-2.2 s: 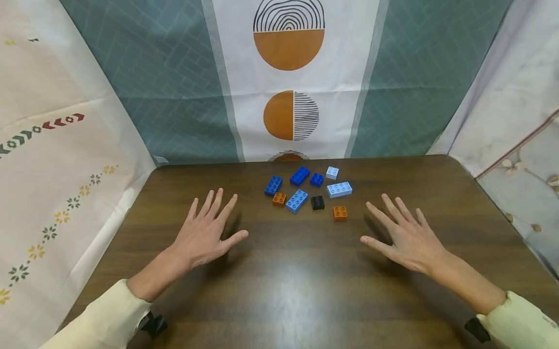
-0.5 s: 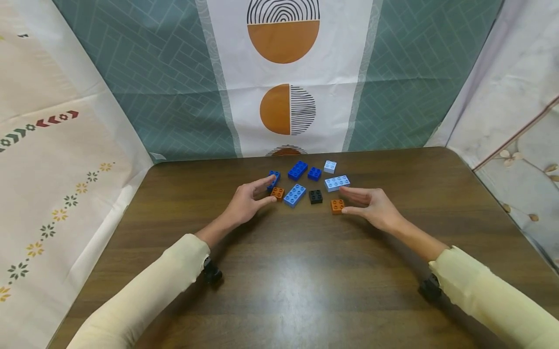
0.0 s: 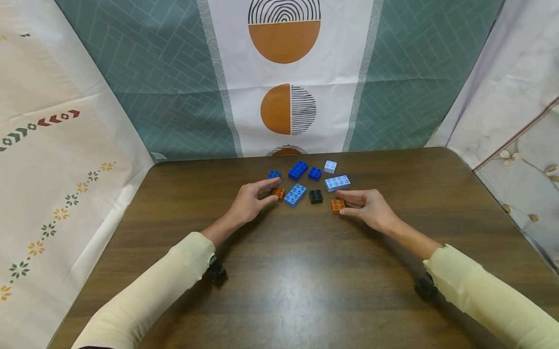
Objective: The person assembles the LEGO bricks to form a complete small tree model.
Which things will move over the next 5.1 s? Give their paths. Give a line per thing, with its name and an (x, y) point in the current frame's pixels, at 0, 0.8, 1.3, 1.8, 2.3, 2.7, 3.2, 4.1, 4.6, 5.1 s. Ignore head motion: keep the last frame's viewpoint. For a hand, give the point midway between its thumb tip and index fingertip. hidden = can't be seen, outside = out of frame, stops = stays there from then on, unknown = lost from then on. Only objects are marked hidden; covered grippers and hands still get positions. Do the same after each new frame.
small orange LEGO brick: (279, 194) (279, 196) (276, 196) (276, 191) (291, 208) (301, 219) (303, 221) stops
small orange LEGO brick: (338, 206) (335, 207) (329, 211) (319, 219) (312, 225) (310, 227) (309, 228) stops
left hand: (276, 188) (278, 193) (276, 194) (275, 191) (291, 208) (301, 219) (304, 222) stops
right hand: (337, 203) (333, 205) (328, 208) (316, 216) (309, 223) (306, 224) stops

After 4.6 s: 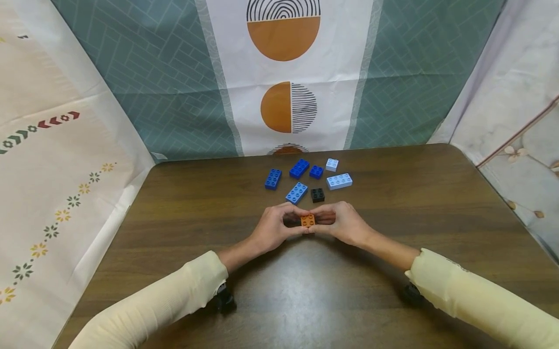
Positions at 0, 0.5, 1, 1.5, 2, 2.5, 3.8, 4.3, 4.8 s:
small black LEGO brick: (318, 195) (318, 195) (318, 195) (318, 195) (318, 195) (318, 195) (308, 216) stops
right hand: (306, 222) (306, 222) (306, 222) (317, 190) (317, 189) (317, 192) (308, 215) (306, 218) (305, 219)

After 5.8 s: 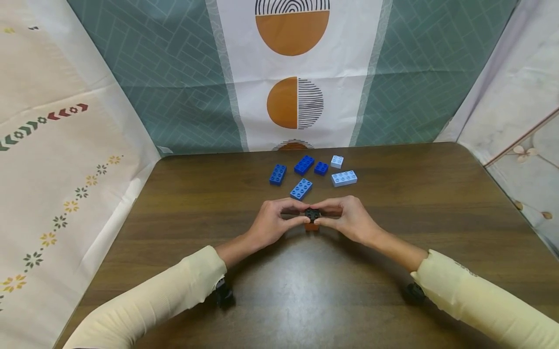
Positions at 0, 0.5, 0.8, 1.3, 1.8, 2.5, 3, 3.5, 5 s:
long medium-blue LEGO brick: (278, 174) (278, 174) (278, 174) (278, 174) (278, 174) (278, 174) (278, 174) (279, 174) (297, 211)
left hand: (307, 214) (307, 215) (306, 215) (307, 215) (306, 214) (301, 196) (278, 169) (277, 170) (295, 210)

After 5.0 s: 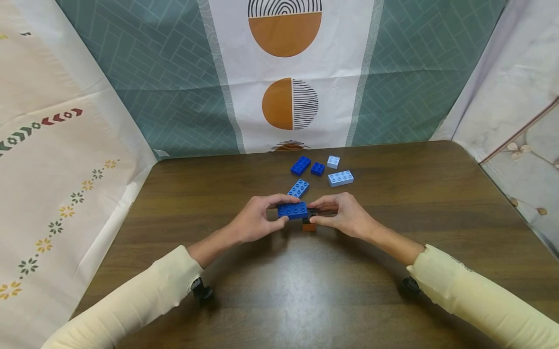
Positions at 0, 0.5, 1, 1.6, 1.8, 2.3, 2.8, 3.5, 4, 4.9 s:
long pale-blue LEGO brick: (341, 178) (341, 178) (341, 178) (341, 178) (341, 178) (341, 178) (341, 178) (341, 178) (336, 183) (331, 191)
right hand: (307, 215) (307, 214) (303, 212) (303, 213) (303, 213) (309, 202) (338, 170) (339, 173) (336, 179) (332, 188)

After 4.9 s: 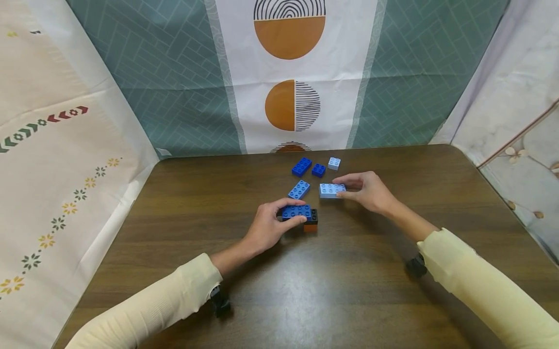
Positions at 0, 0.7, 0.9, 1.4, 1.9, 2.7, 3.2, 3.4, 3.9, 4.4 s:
long pale-blue LEGO brick: (333, 191) (327, 205) stops
left hand: (303, 211) (303, 210) (303, 211) (303, 210) (304, 211) (304, 211) (304, 211) (297, 202) (288, 170) (298, 164)
right hand: (333, 189) (324, 204) (322, 208) (315, 210) (309, 211) stops

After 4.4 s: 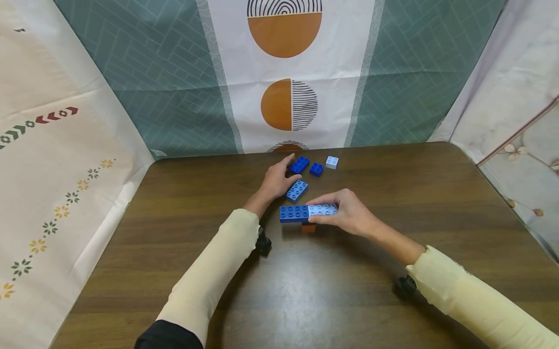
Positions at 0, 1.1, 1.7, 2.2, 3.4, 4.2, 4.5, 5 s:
long dark-blue LEGO brick: (300, 166) (297, 170) (302, 192) (302, 208) stops
left hand: (295, 164) (291, 168) (294, 191) (294, 206) stops

